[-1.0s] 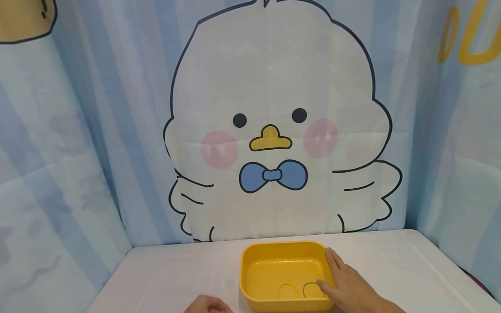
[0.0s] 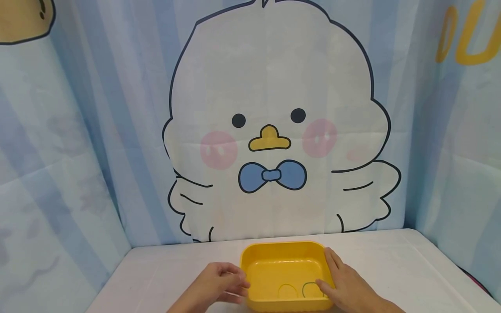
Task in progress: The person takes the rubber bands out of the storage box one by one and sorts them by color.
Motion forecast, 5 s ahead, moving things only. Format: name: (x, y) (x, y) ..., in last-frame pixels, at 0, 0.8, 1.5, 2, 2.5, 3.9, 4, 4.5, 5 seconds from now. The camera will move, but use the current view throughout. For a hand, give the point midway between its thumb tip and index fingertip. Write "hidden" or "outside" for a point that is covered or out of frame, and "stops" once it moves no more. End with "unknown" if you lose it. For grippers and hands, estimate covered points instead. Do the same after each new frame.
left hand: (247, 274) (263, 263) (275, 264) (279, 277) (280, 284) (283, 285) (284, 284) stops

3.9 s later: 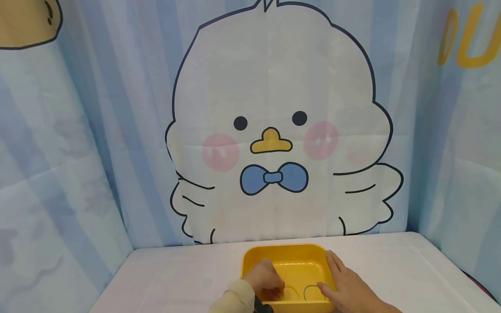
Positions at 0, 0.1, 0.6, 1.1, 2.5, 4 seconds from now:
yellow rubber band: (290, 295) (289, 295) (288, 292) (283, 290) (284, 282) (298, 310)
left hand: (285, 288) (285, 287) (283, 283) (284, 283) (287, 270) (290, 302)

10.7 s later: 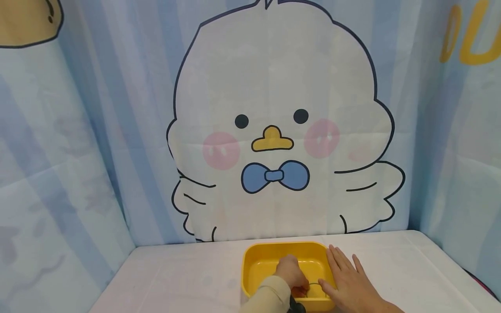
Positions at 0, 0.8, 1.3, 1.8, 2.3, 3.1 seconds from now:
green rubber band: (315, 291) (316, 289) (315, 288) (315, 288) (310, 284) (296, 282)
left hand: (306, 280) (309, 281) (310, 278) (309, 279) (306, 274) (294, 271)

